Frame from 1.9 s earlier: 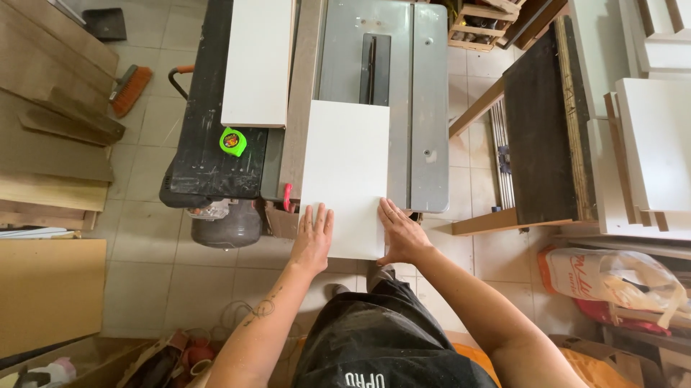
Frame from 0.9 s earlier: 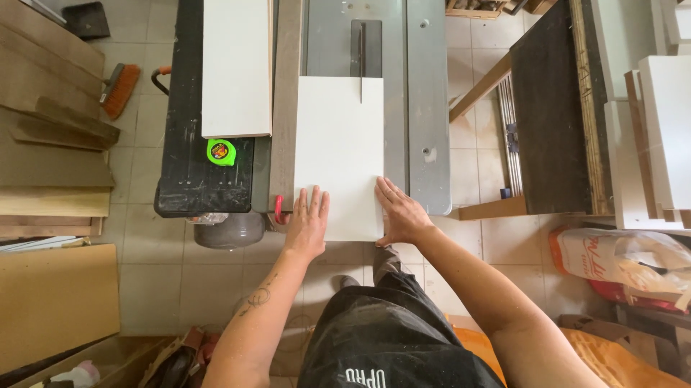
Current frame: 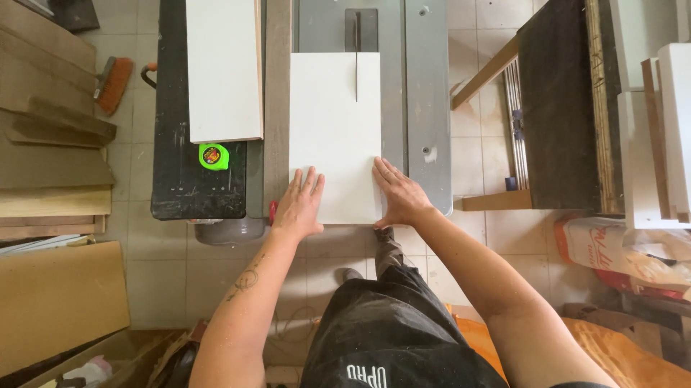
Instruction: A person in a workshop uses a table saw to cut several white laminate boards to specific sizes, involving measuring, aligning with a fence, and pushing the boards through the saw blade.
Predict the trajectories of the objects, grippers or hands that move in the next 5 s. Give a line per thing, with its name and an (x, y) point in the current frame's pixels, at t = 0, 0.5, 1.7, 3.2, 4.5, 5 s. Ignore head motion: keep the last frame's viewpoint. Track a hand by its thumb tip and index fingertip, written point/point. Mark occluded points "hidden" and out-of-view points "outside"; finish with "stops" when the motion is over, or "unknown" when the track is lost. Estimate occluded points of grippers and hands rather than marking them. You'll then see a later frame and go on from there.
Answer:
white laminate board: (335, 137) (335, 123) (333, 87) (329, 52) (322, 14) outside
narrow white offcut strip: hidden hidden hidden hidden (379, 3) outside
left hand: (315, 228)/(321, 179) (317, 215)/(321, 164) (317, 180)/(321, 128) (318, 140)/(320, 89) (320, 98)/(322, 47) (318, 52)/(319, 5)
right hand: (376, 232)/(374, 169) (375, 217)/(373, 155) (378, 182)/(373, 121) (378, 140)/(372, 81) (400, 89)/(393, 36) (424, 57)/(442, 40)

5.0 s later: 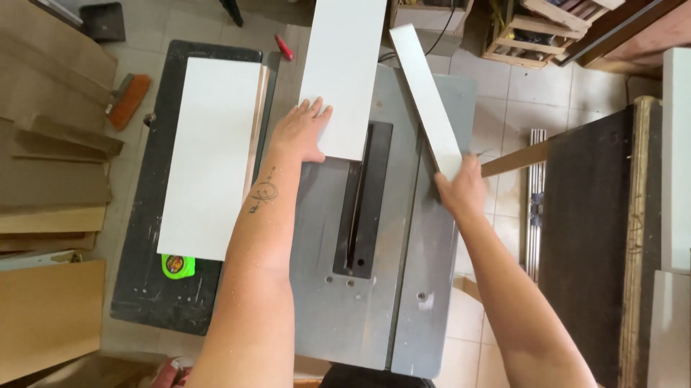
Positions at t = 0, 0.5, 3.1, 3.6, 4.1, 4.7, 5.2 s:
white laminate board: (341, 70) (340, 53) (202, 169) stops
narrow white offcut strip: (428, 102) (487, 231) hidden hidden hidden hidden hidden
left hand: (321, 159)/(330, 109) (316, 115)/(322, 77) unknown
right hand: (438, 179)/(461, 162) (487, 307)/(500, 293) (494, 164)/(495, 160) outside outside outside outside

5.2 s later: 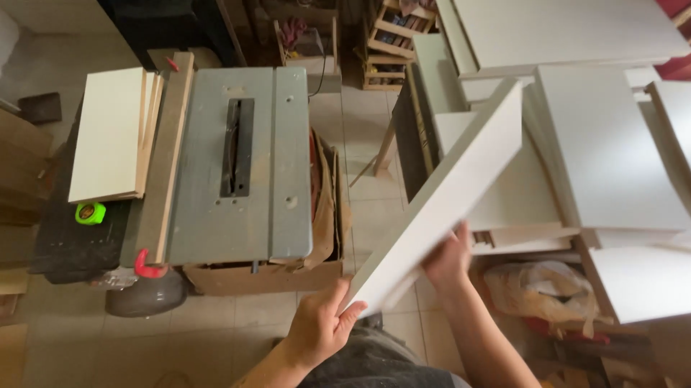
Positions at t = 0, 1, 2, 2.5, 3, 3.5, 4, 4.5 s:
white laminate board: (437, 205) (321, 263) (218, 261) (212, 248) (215, 237) (216, 227) (216, 216) (215, 203)
left hand: (362, 301)/(354, 286) (192, 381)/(186, 356) (175, 325)/(175, 310) (193, 348)/(181, 294) (176, 316)/(188, 282) (174, 306)/(190, 270) (175, 292)/(191, 257) (182, 287)/(191, 243)
right hand: (451, 223)/(449, 211) (332, 258)/(329, 250) (257, 359)/(255, 292) (254, 339)/(247, 279) (260, 324)/(249, 267) (258, 313)/(249, 257) (257, 299)/(250, 244) (252, 285)/(250, 231)

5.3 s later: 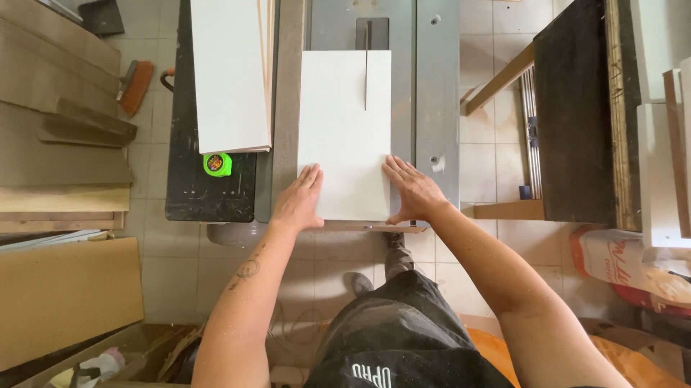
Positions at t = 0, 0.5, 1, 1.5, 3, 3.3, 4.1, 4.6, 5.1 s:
white laminate board: (344, 134) (344, 117) (345, 99) (343, 86) (342, 45) (341, 38) outside outside outside
narrow white offcut strip: hidden hidden hidden hidden hidden hidden outside (436, 4) (491, 58)
left hand: (319, 223)/(319, 173) (317, 206)/(318, 158) (318, 190)/(319, 141) (319, 175)/(320, 126) (322, 136)/(324, 87) (322, 128)/(324, 80) (323, 74)/(324, 25) (321, 38)/outside outside
right hand: (389, 226)/(382, 164) (388, 209)/(381, 149) (387, 191)/(380, 133) (388, 175)/(383, 117) (391, 137)/(384, 78) (391, 129)/(384, 71) (396, 60)/(429, 25) (449, 81)/(468, 64) (479, 135)/(492, 134)

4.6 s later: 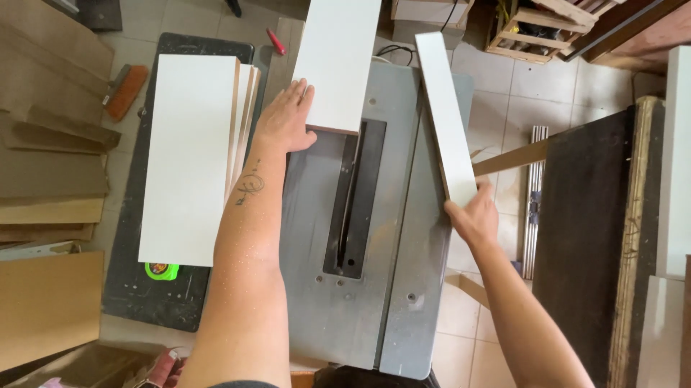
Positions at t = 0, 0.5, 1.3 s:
white laminate board: (336, 56) (315, 45) (153, 190)
narrow white offcut strip: (446, 119) (497, 206) (438, 330)
left hand: (311, 134)/(311, 89) (270, 51)/(285, 44) (129, 262)/(134, 274)
right hand: (448, 207)/(472, 188) (468, 297)/(484, 288) outside

